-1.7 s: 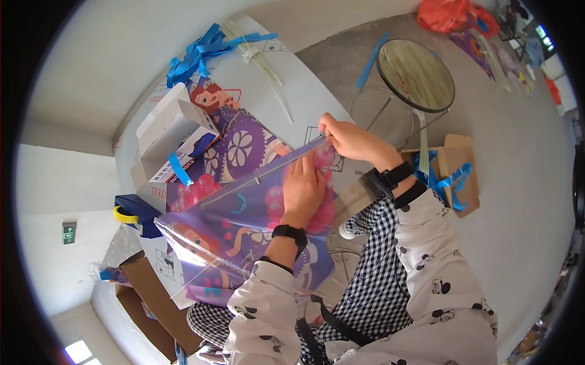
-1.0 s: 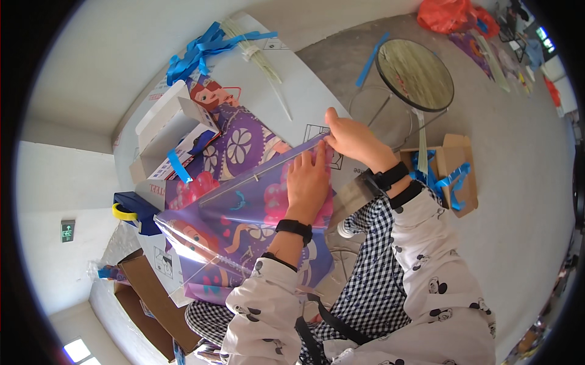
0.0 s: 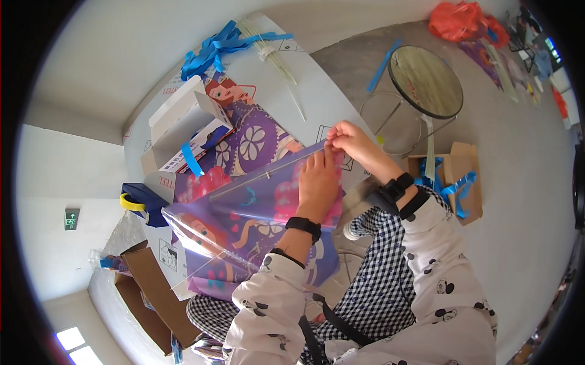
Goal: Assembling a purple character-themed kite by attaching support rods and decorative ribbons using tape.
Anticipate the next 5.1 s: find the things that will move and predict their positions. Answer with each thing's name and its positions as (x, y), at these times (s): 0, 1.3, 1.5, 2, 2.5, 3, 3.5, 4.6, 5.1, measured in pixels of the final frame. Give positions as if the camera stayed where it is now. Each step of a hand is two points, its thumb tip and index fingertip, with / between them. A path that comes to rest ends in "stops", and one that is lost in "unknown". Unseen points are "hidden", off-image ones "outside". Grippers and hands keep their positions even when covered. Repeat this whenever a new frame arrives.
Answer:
purple princess kite sheet: (256, 224) (268, 229) (248, 242) (249, 248) (247, 251) (245, 237) (255, 232) (267, 227) (271, 225)
thin white support rod with clip: (194, 273) (194, 273) (189, 269) (190, 265) (190, 266) (193, 263) stops
clear tape strip: hidden hidden hidden (154, 193) (153, 199) (224, 172) (334, 140) (340, 125) (346, 120)
left hand: (329, 170)/(325, 142) (238, 271)/(230, 256) (238, 240)/(234, 229) (244, 238)/(245, 238) (243, 243)/(244, 241) (248, 246)/(243, 237) (243, 244)/(239, 238) stops
right hand: (339, 134)/(336, 129) (322, 148)/(313, 138) (251, 161)/(247, 154) (154, 199)/(162, 193) (153, 203)/(163, 200) (192, 212)/(197, 212) (331, 144)/(337, 131) (332, 122)/(337, 121) (337, 117)/(345, 113)

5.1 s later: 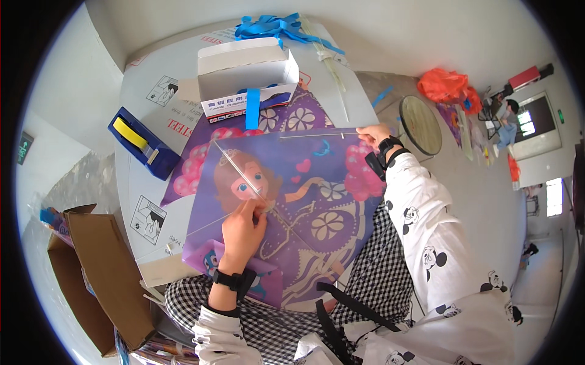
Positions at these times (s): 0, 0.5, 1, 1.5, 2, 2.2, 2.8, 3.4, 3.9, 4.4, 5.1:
purple princess kite sheet: (283, 205) (283, 208) (279, 215) (279, 229) (283, 232) (282, 233) (286, 201) (283, 208) stops
thin white support rod with clip: (203, 227) (202, 228) (189, 235) (194, 233) (194, 232) (192, 233) (197, 233) (201, 229) (199, 231) stops
clear tape strip: hidden hidden hidden (156, 139) (156, 139) (161, 144) (187, 167) (326, 138) stops
left hand: (263, 215)/(262, 208) (263, 215)/(262, 208) (264, 213)/(264, 205) (271, 211)/(272, 200) (270, 213)/(275, 197) (271, 212)/(269, 203) (267, 220)/(263, 208) stops
right hand: (355, 128)/(360, 128) (358, 133)/(365, 141) (282, 132)/(285, 124) (155, 141)/(164, 144) (155, 144)/(164, 148) (166, 152)/(175, 155) (188, 176)/(189, 173) (327, 136)/(337, 133) (325, 135)/(329, 135) (322, 132)/(326, 133) (321, 128)/(328, 129)

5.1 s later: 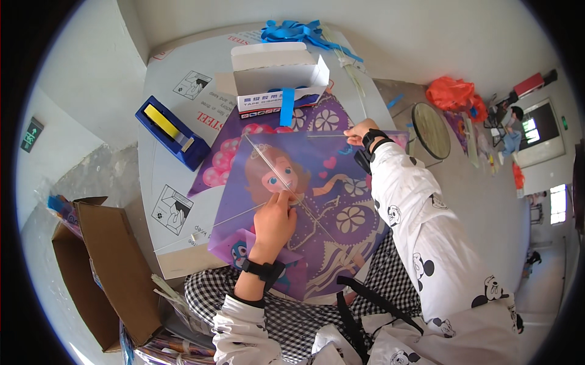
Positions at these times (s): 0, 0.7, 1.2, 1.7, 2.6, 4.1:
purple princess kite sheet: (306, 205) (305, 203) (307, 200) (305, 205) (317, 206) (286, 209)
thin white support rod with clip: (221, 223) (225, 218) (225, 220) (223, 223) (230, 208) (231, 192)
left hand: (291, 209)/(291, 200) (288, 211)/(288, 202) (288, 211)/(288, 202) (289, 209)/(289, 200) (245, 271)/(226, 263) (246, 216)/(217, 201)
right hand: (342, 130)/(348, 131) (346, 132)/(353, 138) (360, 136)/(359, 136) (366, 137)/(366, 135) (335, 202)/(331, 177) (291, 168)/(289, 168)

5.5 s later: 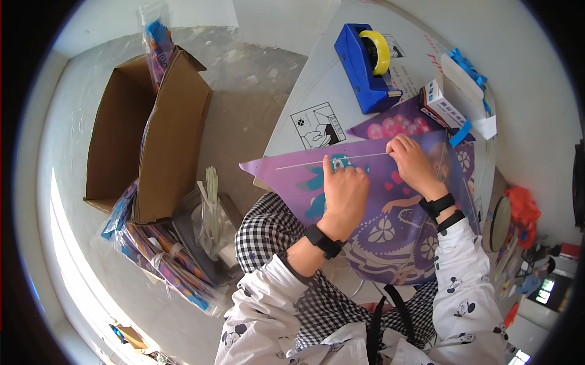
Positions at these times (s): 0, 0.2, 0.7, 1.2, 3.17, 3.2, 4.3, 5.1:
thin white support rod with clip: (343, 159) (346, 159) (345, 150) (340, 151) (345, 150) (346, 150) stops
left hand: (353, 185)/(353, 183) (355, 179)/(352, 179) (354, 184)/(349, 184) (337, 189)/(337, 193) (326, 182)/(306, 153) stops
right hand: (394, 153)/(393, 150) (397, 153)/(395, 151) (363, 157)/(361, 143) (334, 158)/(331, 151) (338, 155)/(339, 149) (339, 155)/(340, 148) (362, 154)/(362, 148) (385, 159)/(385, 146)

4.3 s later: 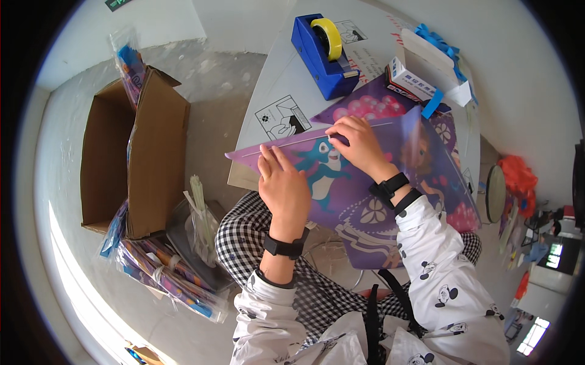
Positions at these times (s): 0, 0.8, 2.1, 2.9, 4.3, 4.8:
long clear tape strip: hidden hidden (343, 60) (358, 76) (361, 85) (257, 229)
left hand: (300, 174)/(274, 149) (297, 174)/(274, 146) (353, 103)/(352, 90) (349, 100)/(352, 88) (351, 81)/(346, 86) (234, 230)/(232, 213)
right hand: (333, 140)/(332, 134) (358, 142)/(355, 128) (345, 63)/(344, 68) (370, 90)/(367, 101) (412, 257)/(417, 258) (441, 289)/(447, 285)

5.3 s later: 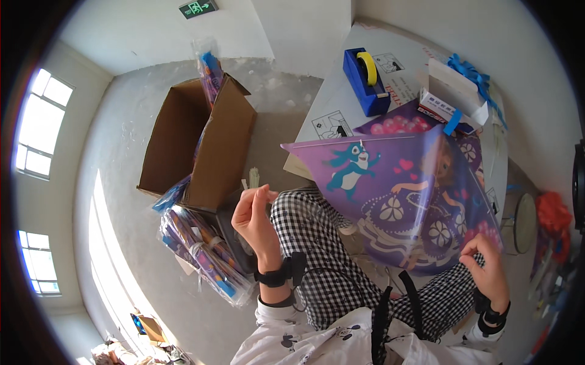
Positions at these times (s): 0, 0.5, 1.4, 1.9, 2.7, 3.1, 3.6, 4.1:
purple princess kite sheet: (411, 192) (411, 192) (398, 197) (395, 197) stops
long clear tape strip: (279, 196) (365, 141) (351, 141) stops
left hand: (261, 190)/(269, 188) (274, 140)/(274, 137) (272, 142)/(272, 145) (284, 146)/(283, 148) (287, 148)/(286, 149) stops
right hand: (461, 259)/(468, 253) (442, 149)/(447, 146) (417, 137)/(417, 139) (419, 139)/(419, 138) (416, 137)/(423, 133) stops

